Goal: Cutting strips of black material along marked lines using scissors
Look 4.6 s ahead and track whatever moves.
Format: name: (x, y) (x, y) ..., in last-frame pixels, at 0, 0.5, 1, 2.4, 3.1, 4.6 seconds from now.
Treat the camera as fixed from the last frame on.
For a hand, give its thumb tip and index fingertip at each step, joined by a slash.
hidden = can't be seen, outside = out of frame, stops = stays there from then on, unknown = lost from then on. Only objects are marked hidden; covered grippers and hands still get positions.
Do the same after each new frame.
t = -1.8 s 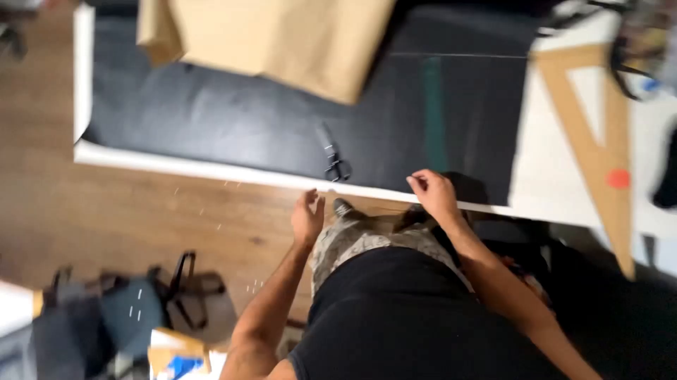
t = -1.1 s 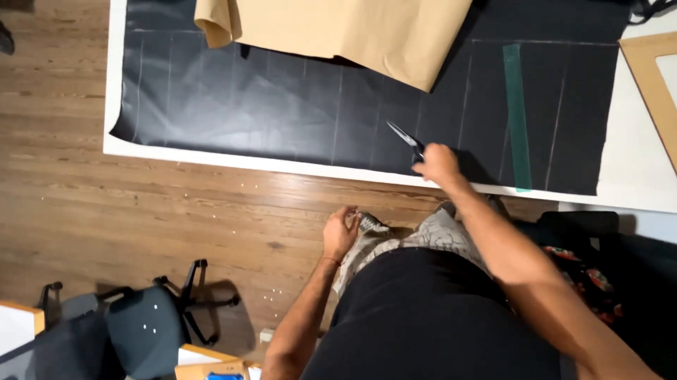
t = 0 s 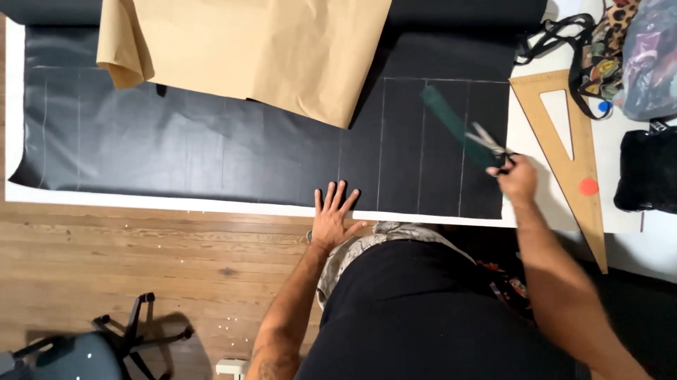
black-handled scissors: (496, 151) (526, 157) (319, 179) (71, 159) outside outside
green plastic ruler: (461, 132) (511, 143) hidden hidden hidden hidden
left hand: (368, 225)/(358, 190) (350, 230)/(334, 198) (228, 290)/(209, 278) outside outside (1, 46)/(0, 47)
right hand: (490, 170)/(506, 163) (521, 171)/(541, 174) (315, 193)/(327, 203) (83, 165)/(83, 183) outside outside

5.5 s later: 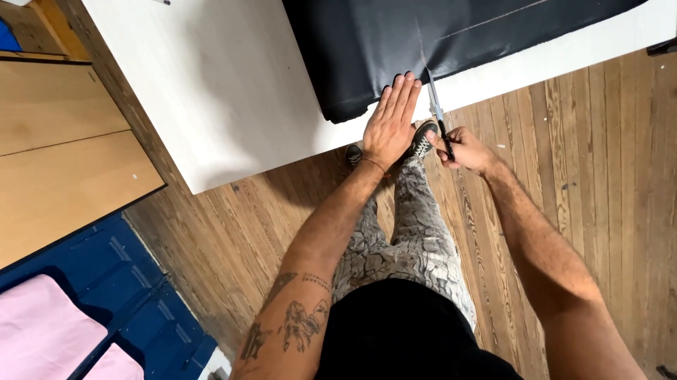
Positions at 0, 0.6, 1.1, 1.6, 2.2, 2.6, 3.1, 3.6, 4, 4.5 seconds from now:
black-handled scissors: (439, 114) (435, 104) (432, 86) (429, 67) (423, 33) (417, 3) outside outside outside outside
black chalk-marked material: (444, 32) (444, 32) (444, 32) (444, 32) outside outside outside outside outside outside
left hand: (406, 113)/(418, 81) (411, 112)/(418, 80) (413, 113)/(420, 81) (411, 113)/(420, 83) (411, 115)/(419, 82) (415, 118)/(422, 77) (414, 119)/(421, 80) (426, 120)/(424, 79) (419, 117)/(423, 75) (421, 120)/(419, 77)
right hand: (426, 133)/(446, 162) (420, 120)/(440, 149) (415, 103)/(437, 132) (413, 83)/(435, 113) (401, 45)/(422, 79) (394, 16)/(418, 53) outside/(408, 17) outside outside outside

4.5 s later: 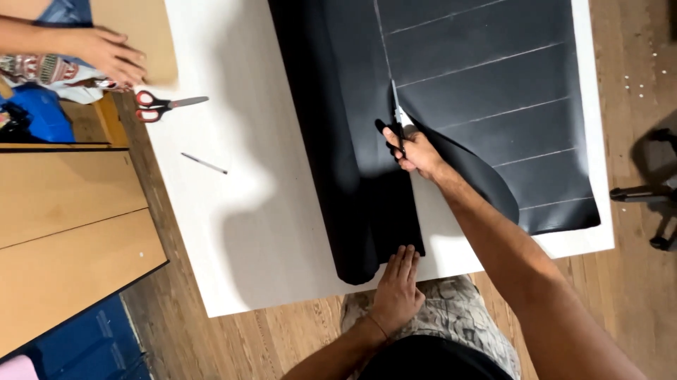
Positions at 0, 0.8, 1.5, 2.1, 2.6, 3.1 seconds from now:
black-handled scissors: (398, 116) (392, 80) (384, 39) (380, 8) outside outside
black chalk-marked material: (450, 111) (439, 50) (433, 11) outside outside outside
left hand: (417, 287)/(418, 254) (431, 275)/(424, 279) (436, 280)/(428, 287) (439, 281)/(432, 289) unknown
right hand: (384, 130)/(398, 145) (378, 94)/(396, 117) (370, 55)/(390, 79) (366, 24)/(386, 50) (358, 1)/(377, 33) outside/(378, 11)

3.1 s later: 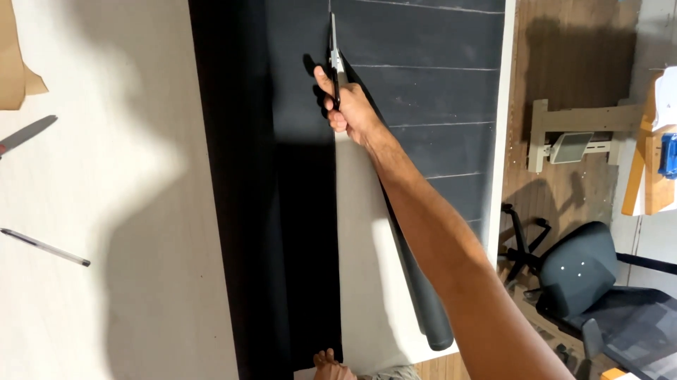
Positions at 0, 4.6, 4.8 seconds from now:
black-handled scissors: (335, 60) (490, 273) (536, 331)
black chalk-marked material: (402, 95) (373, 105) (373, 105)
right hand: (313, 69)/(327, 105) (489, 311)/(510, 299) (530, 359)/(558, 351)

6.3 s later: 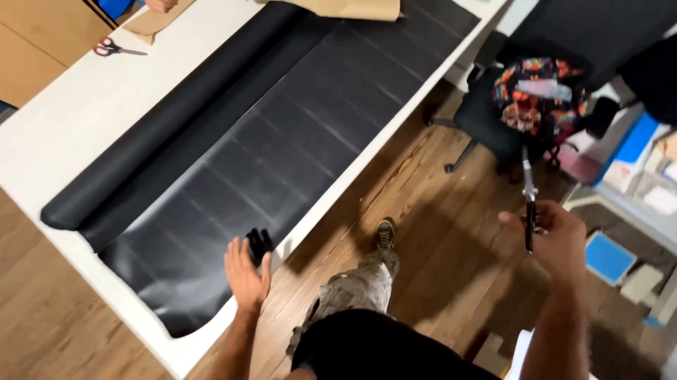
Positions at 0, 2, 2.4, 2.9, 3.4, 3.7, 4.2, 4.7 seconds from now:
black-handled scissors: (529, 196) outside outside outside outside outside outside outside
large brown paper sheet: (349, 7) (308, 0) outside outside hidden hidden hidden hidden
left hand: (267, 254)/(249, 239) outside outside outside outside (465, 2)/outside stops
right hand: (509, 219)/(521, 218) (488, 6)/outside outside outside outside outside outside outside

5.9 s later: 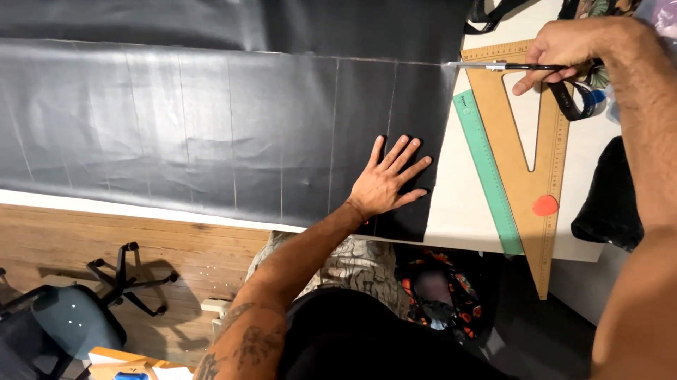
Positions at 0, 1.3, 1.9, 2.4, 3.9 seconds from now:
black-handled scissors: (500, 66) (473, 71) (449, 66) (423, 64) (347, 64)
black chalk-marked material: (212, 121) (212, 121) (212, 121) (212, 121) (196, 146)
right hand: (518, 95)/(535, 91) (480, 97)/(514, 86) (460, 90)/(470, 95) (432, 93)/(458, 86) (356, 87)/(384, 77)

